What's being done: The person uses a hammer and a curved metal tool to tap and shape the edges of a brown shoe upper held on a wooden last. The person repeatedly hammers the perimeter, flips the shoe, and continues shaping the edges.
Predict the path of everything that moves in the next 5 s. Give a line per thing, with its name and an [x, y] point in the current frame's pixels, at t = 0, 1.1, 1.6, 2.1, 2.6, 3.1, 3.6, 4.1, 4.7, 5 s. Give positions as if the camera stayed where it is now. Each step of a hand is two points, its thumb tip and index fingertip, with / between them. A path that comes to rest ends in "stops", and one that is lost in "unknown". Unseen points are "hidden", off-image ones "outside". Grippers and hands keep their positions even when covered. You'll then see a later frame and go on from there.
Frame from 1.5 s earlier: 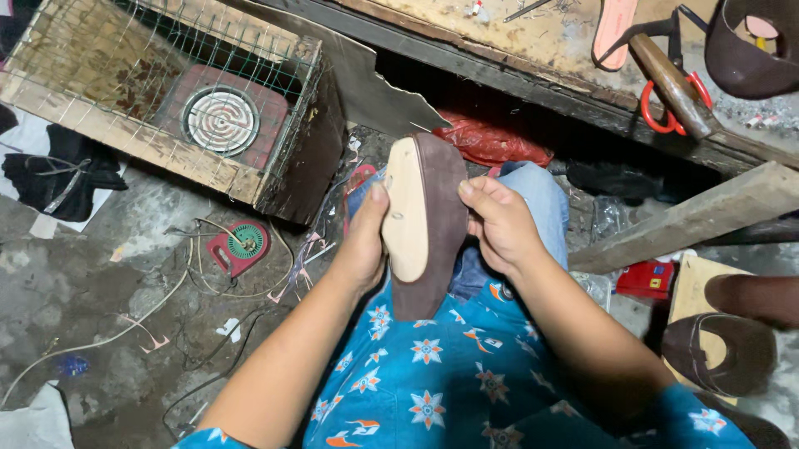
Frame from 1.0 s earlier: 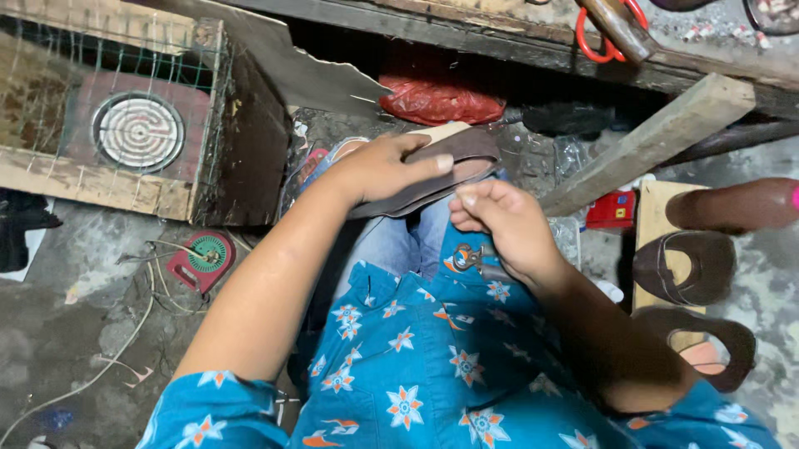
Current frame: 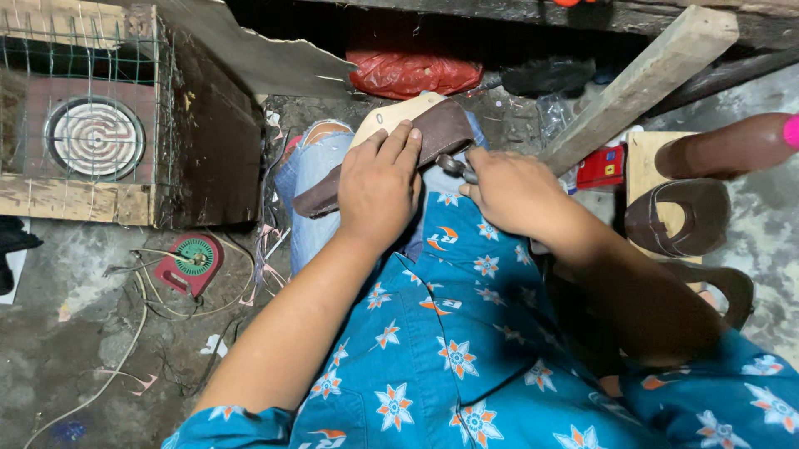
brown shoe upper on wooden last: [397, 147] [419, 136] [411, 140] [390, 101] [370, 163] [369, 164] [379, 154] [388, 144] [386, 146] [394, 144]
metal lasting pincers: [464, 172] [458, 160] [486, 160] [470, 187] [376, 231] [364, 230] [373, 224] [392, 206] [402, 204] [408, 199]
left hand: [414, 171]/[416, 130] [420, 129]/[407, 120] [427, 157]/[432, 88] [344, 99]/[291, 29] [324, 208]/[324, 169] [332, 218]/[331, 181] [336, 215]/[340, 172] [357, 187]/[352, 143] [368, 198]/[366, 148] [373, 192]/[370, 143]
right hand: [463, 192]/[477, 167] [462, 186]/[472, 167] [467, 189]/[477, 158] [457, 215]/[445, 187] [386, 244]/[380, 219] [384, 240]/[380, 203] [394, 236]/[402, 212] [425, 204]/[419, 180] [424, 206]/[434, 188] [423, 210]/[437, 193]

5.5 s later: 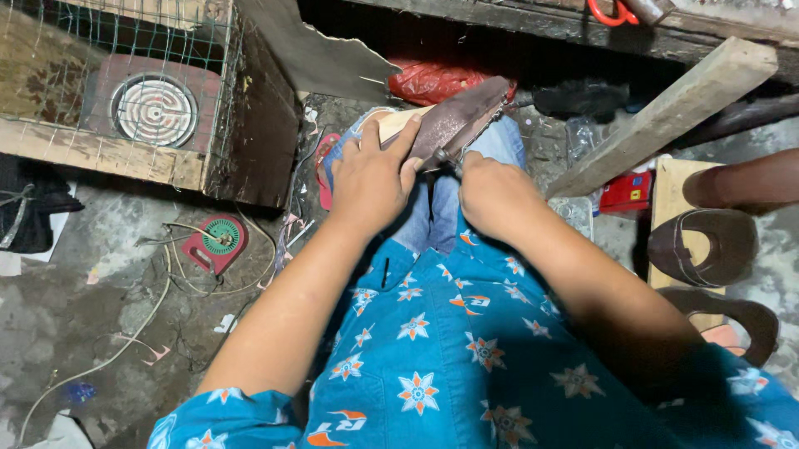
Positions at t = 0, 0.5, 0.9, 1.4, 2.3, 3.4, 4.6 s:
brown shoe upper on wooden last: [434, 130] [440, 123] [446, 126] [451, 124] [450, 116] stops
metal lasting pincers: [456, 166] [455, 163] [464, 171] [467, 165] [468, 153] [477, 150] [474, 142]
left hand: [418, 167]/[417, 120] [429, 151]/[427, 100] [436, 161]/[433, 108] [439, 157]/[432, 101] [445, 143]/[430, 98] [444, 147]/[439, 91] [446, 140]/[439, 88]
right hand: [473, 184]/[477, 171] [470, 177]/[475, 165] [478, 190]/[489, 179] [485, 179]/[488, 168] [488, 163]/[490, 153] [490, 164]/[493, 145] [496, 159]/[498, 148]

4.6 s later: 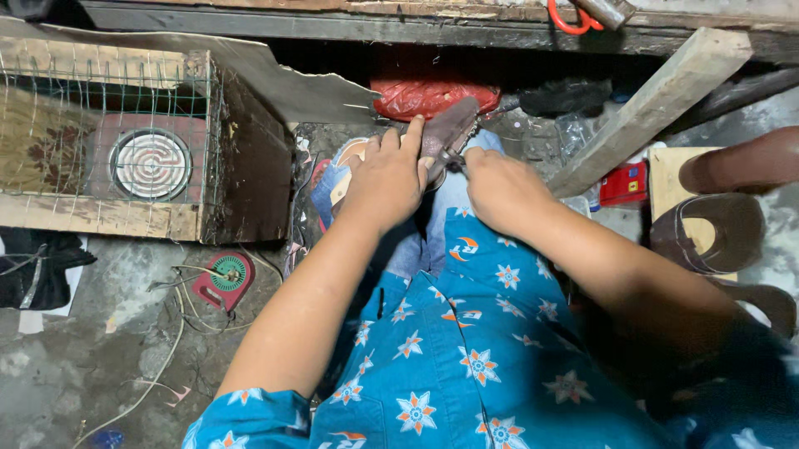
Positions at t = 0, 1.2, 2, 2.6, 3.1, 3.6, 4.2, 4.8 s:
brown shoe upper on wooden last: [429, 140] [434, 142] [439, 143] [433, 142] [437, 145] [438, 146] [436, 145] [435, 164]
metal lasting pincers: [457, 163] [461, 171] [464, 169] [463, 167] [490, 192] [485, 201] [488, 221] [516, 242]
wooden-handled hammer: [604, 10] [604, 10] [604, 10] [604, 10] [604, 10] [604, 10] [604, 10] outside
left hand: [428, 165]/[415, 117] [432, 165]/[423, 119] [440, 161]/[427, 123] [439, 156]/[422, 126] [444, 164]/[427, 126] [448, 162]/[427, 137] [452, 155]/[423, 140] [438, 189]/[430, 133]
right hand: [481, 178]/[482, 166] [466, 192]/[467, 181] [485, 186]/[488, 177] [473, 181]/[484, 170] [468, 188]/[472, 196] [467, 180]/[458, 190] [495, 242]/[489, 206] [564, 17]/outside

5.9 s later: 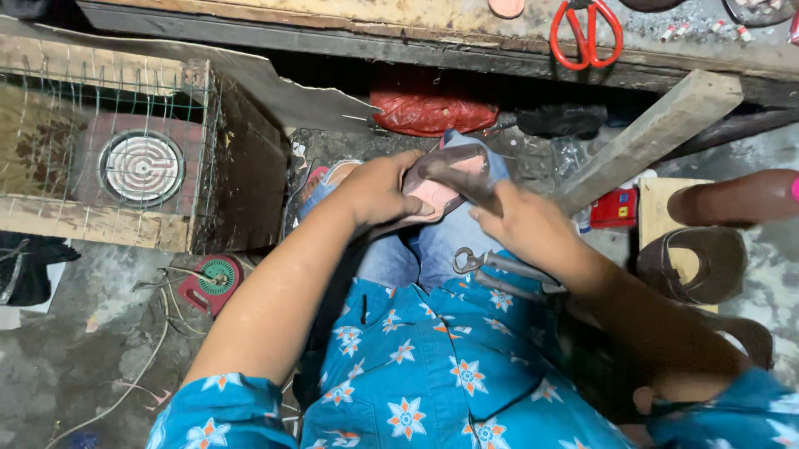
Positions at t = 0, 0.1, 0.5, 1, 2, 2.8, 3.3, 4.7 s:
brown shoe upper on wooden last: [422, 192] [426, 189] [405, 190] [398, 190] [407, 191] [387, 145] [355, 195] [371, 190]
metal lasting pincers: [502, 271] [502, 271] [502, 271] [502, 271] [502, 271] [502, 271] [502, 271] [411, 227]
wooden-handled hammer: [472, 187] [479, 189] [506, 172] [447, 196] [501, 175] [539, 5] [549, 53] [549, 53]
left hand: [428, 216]/[427, 160] [427, 213]/[421, 158] [382, 220]/[378, 173] [384, 210]/[381, 164] [384, 214]/[377, 176] [356, 130]/[328, 101] [343, 199]/[302, 161] [364, 229]/[349, 184]
right hand: [480, 211]/[499, 192] [477, 213]/[494, 186] [479, 195]/[486, 190] [452, 219]/[462, 184] [497, 196]/[514, 177] [532, 44]/[544, 12] [382, 199]/[387, 179] [413, 258]/[395, 235]

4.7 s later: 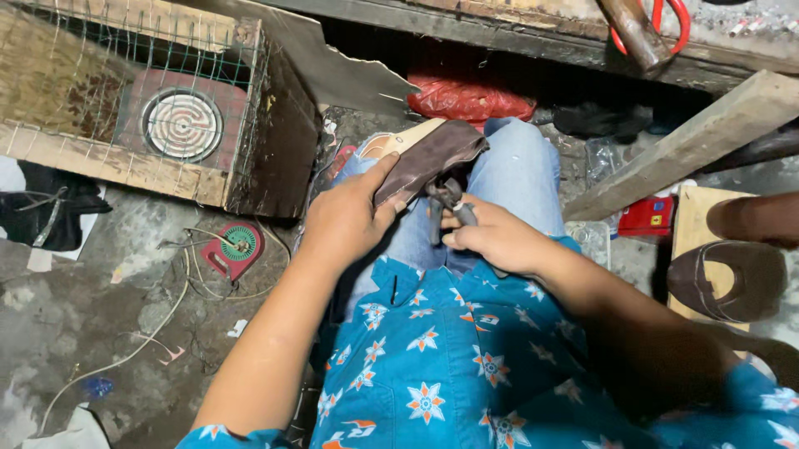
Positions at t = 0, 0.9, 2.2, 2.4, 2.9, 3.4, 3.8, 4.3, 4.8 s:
brown shoe upper on wooden last: [415, 165] [423, 161] [433, 159] [430, 157] [437, 163] [437, 164] [423, 166] [423, 171] [421, 172]
metal lasting pincers: [449, 208] [434, 199] [445, 195] [447, 193] [515, 275] [523, 276] stops
wooden-handled hammer: [634, 27] [634, 27] [634, 27] [634, 27] [634, 27] [619, 6] [610, 51] [491, 174] [499, 197]
left hand: [403, 204]/[393, 156] [404, 210]/[408, 163] [421, 183]/[416, 151] [428, 172]/[419, 143] [439, 172]/[427, 142] [444, 188]/[424, 150] [399, 202]/[390, 175] [406, 197]/[401, 176] [402, 200]/[400, 180]
right hand: [449, 240]/[432, 215] [464, 215]/[458, 195] [460, 215]/[465, 200] [473, 209]/[468, 182] [515, 301]/[501, 253] [598, 57]/[631, 3] [594, 101]/[601, 76] [491, 203]/[513, 186] [460, 207]/[481, 192]

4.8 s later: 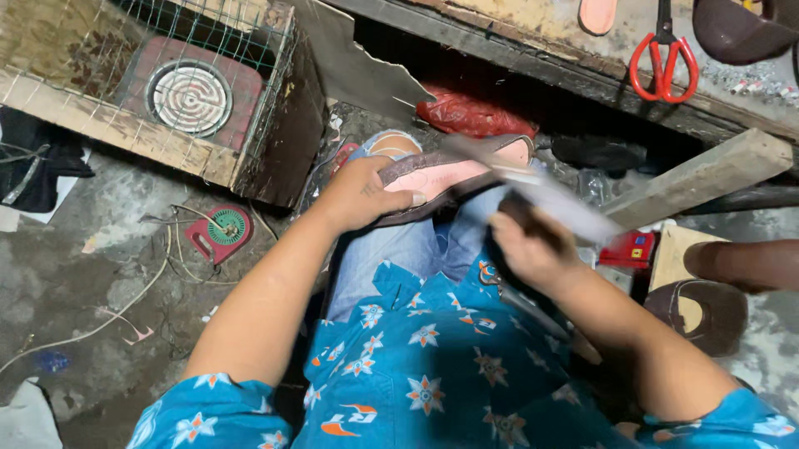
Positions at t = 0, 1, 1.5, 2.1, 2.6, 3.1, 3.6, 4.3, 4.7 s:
brown shoe upper on wooden last: [437, 178] [437, 162] [433, 168] [442, 158] [406, 141] [387, 150] [389, 156] [404, 162] [411, 157]
wooden-handled hammer: [524, 210] [506, 168] [469, 176] [540, 142] [638, 49] [644, 29] [657, 43] stops
left hand: [416, 202]/[415, 183] [408, 189]/[406, 145] [404, 194]/[404, 155] [429, 202]/[428, 121] [369, 127]/[421, 128] [345, 130]/[404, 132] [354, 140]/[408, 140] [424, 175]/[429, 142] [410, 199]/[409, 161]
right hand: [474, 215]/[494, 205] [508, 205]/[519, 156] [478, 208]/[484, 166] [537, 174]/[547, 127] [643, 88]/[659, 47] [614, 92]/[618, 75] [474, 202]/[475, 190] [446, 128]/[430, 153] [495, 117]/[476, 128]

